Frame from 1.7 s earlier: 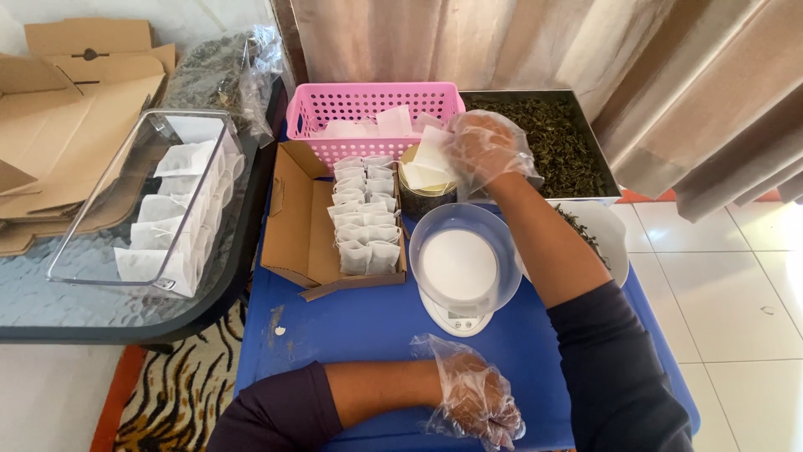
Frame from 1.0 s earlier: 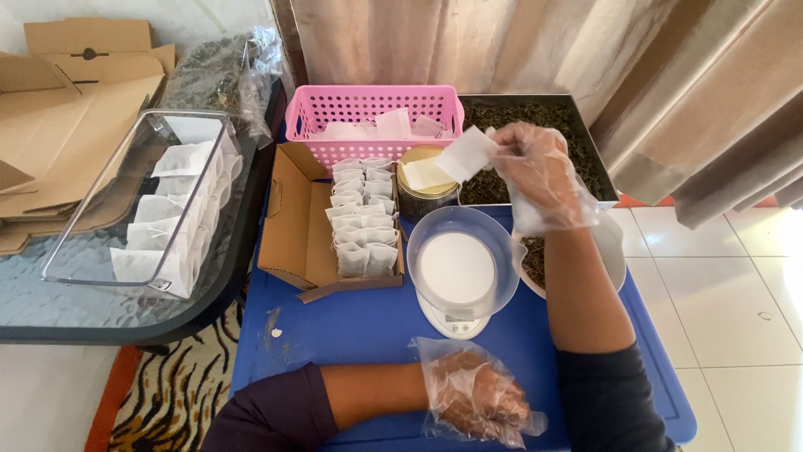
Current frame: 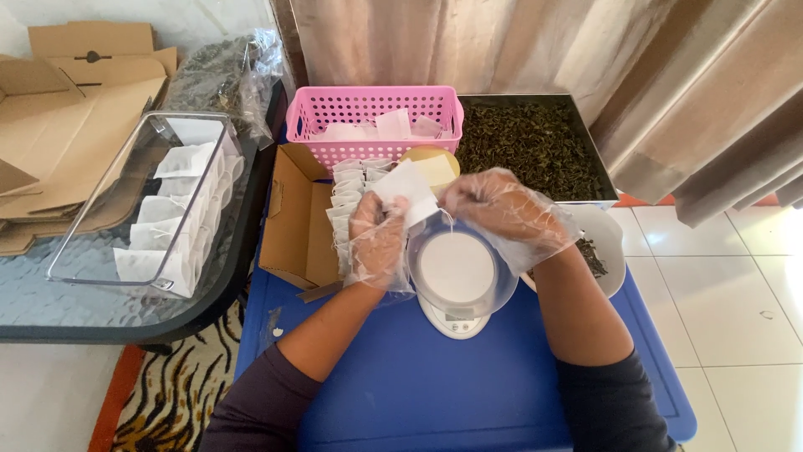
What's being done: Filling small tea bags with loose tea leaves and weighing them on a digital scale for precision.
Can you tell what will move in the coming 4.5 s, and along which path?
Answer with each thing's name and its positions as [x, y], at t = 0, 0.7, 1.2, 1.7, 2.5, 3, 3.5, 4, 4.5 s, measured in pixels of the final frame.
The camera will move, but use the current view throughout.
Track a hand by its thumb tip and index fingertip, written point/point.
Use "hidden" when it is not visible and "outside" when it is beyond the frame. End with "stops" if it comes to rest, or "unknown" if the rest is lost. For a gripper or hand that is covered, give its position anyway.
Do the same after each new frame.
white paper tea bag: [406, 193] [427, 190] [431, 212] [438, 219] [435, 224] [433, 228] [433, 228] [434, 231] [438, 222]
left hand: [399, 198]/[397, 206] [399, 197]/[369, 179] [445, 229]/[439, 215] [428, 219]/[427, 205] [424, 208]/[424, 201] [431, 213]/[426, 200] [423, 215]/[428, 212] [423, 217]/[425, 218] [430, 221]/[425, 192]
right hand: [448, 206]/[434, 202] [461, 198]/[455, 203] [455, 222]/[451, 231] [457, 203]/[438, 198] [440, 221]/[431, 225] [439, 218]/[432, 225] [451, 206]/[450, 218] [455, 215]/[449, 222] [453, 219]/[445, 220]

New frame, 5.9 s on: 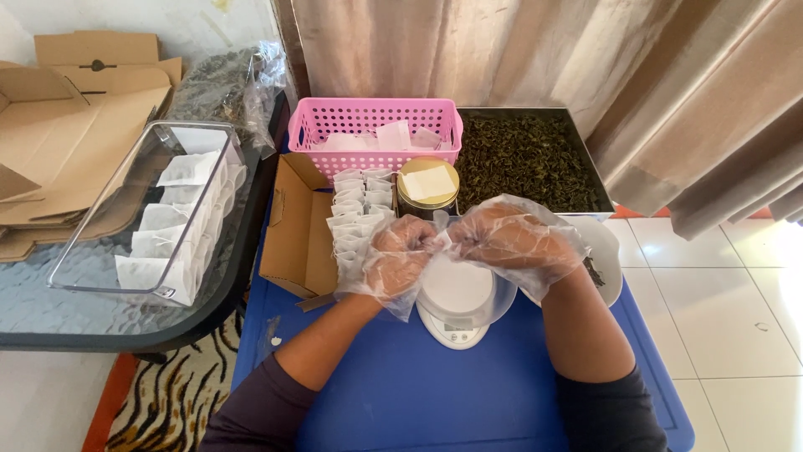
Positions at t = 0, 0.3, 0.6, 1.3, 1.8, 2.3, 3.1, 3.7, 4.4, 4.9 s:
left hand: [437, 241]/[437, 239] [434, 240]/[437, 239] [439, 245]/[441, 238] [439, 247]/[437, 250] [431, 272]/[429, 272] [440, 256]/[436, 267] [444, 258]/[435, 265] [441, 251]/[437, 258] [438, 250]/[442, 245] [439, 258]/[435, 258]
right hand: [448, 255]/[461, 254] [448, 258]/[462, 258] [449, 262]/[466, 264] [493, 224]/[482, 232] [571, 171]/[565, 172] [511, 176]/[506, 157] [535, 166]/[534, 162] [482, 225]/[475, 219] [479, 219]/[469, 216] [471, 247]/[465, 251]

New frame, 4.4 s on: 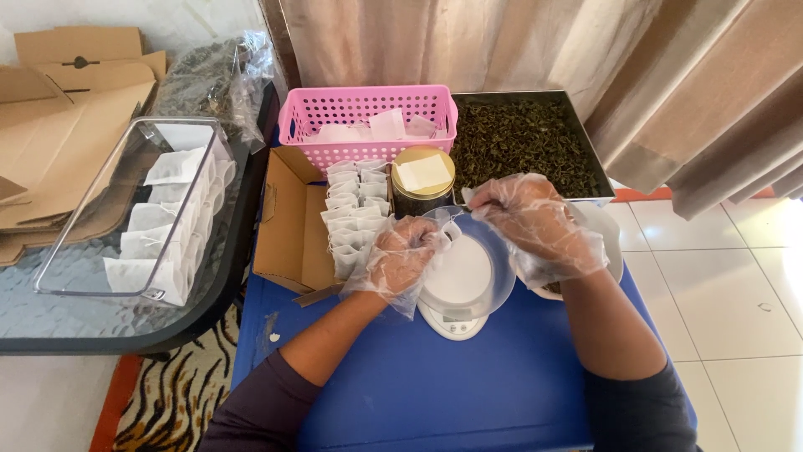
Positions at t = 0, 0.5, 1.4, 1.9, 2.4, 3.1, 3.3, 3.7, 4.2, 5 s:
right hand: [473, 209]/[463, 206] [466, 237]/[460, 241] [444, 242]/[448, 224] [450, 240]/[449, 232] [452, 223]/[449, 221] [447, 237]/[452, 236] [448, 236]/[454, 236] [450, 239]/[451, 237] [453, 235]/[455, 227] [538, 156]/[539, 153]

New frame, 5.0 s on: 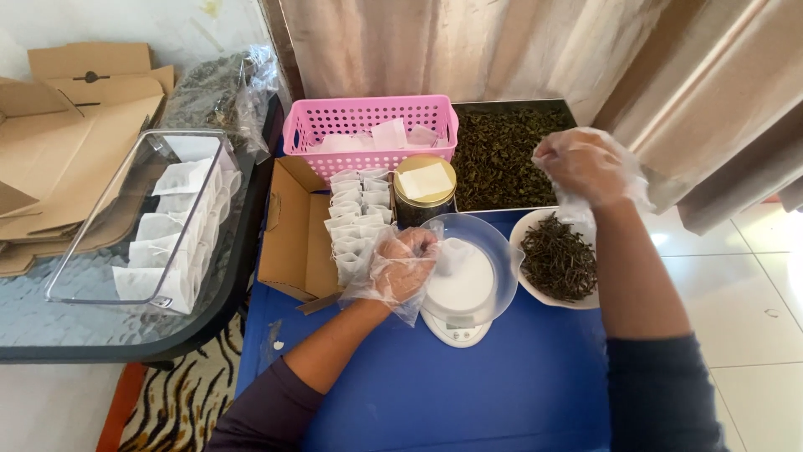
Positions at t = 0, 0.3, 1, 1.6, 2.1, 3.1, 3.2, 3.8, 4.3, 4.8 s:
right hand: [537, 164]/[537, 161] [516, 177]/[511, 164] [513, 180]/[502, 179] [461, 236]/[448, 238] [520, 148]/[511, 144] [501, 168]/[498, 163] [508, 161]/[506, 155] [492, 180]/[489, 173] [499, 194]/[497, 197] [480, 216]/[477, 219]

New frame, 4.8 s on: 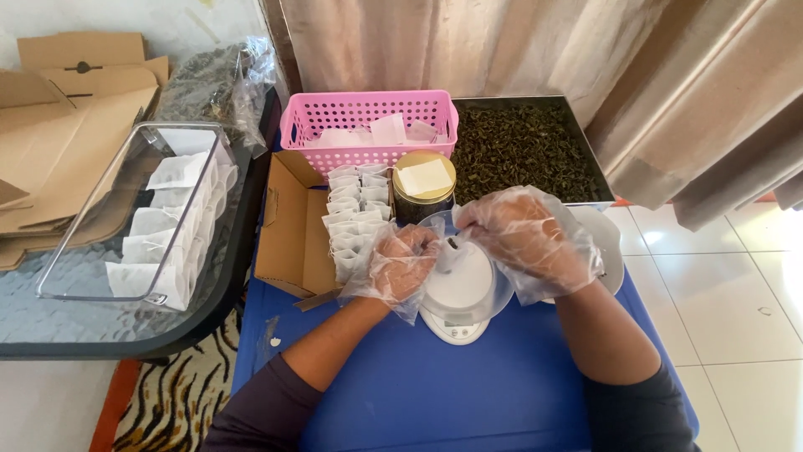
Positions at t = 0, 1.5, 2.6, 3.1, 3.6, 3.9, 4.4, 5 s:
right hand: [483, 212]/[479, 215] [476, 208]/[466, 212] [488, 163]/[491, 161] [486, 186]/[482, 184] [469, 206]/[458, 210] [465, 235]/[461, 231] [472, 219]/[468, 219] [510, 174]/[511, 174]

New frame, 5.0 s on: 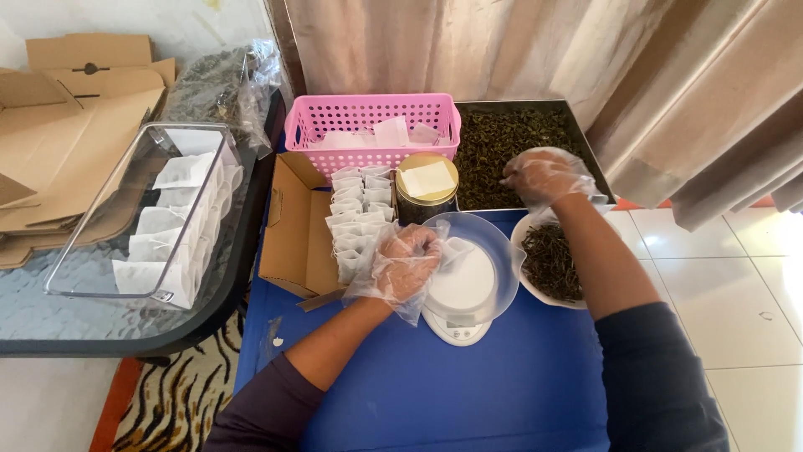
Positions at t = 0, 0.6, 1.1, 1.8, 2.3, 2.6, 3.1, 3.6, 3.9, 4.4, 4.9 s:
right hand: [510, 178]/[511, 178] [509, 154]/[510, 151] [453, 229]/[457, 226] [482, 186]/[476, 175] [514, 157]/[513, 153] [476, 194]/[474, 183] [496, 168]/[492, 168] [458, 226]/[450, 224] [469, 230]/[467, 225] [479, 224]/[475, 222] [473, 224]/[470, 224]

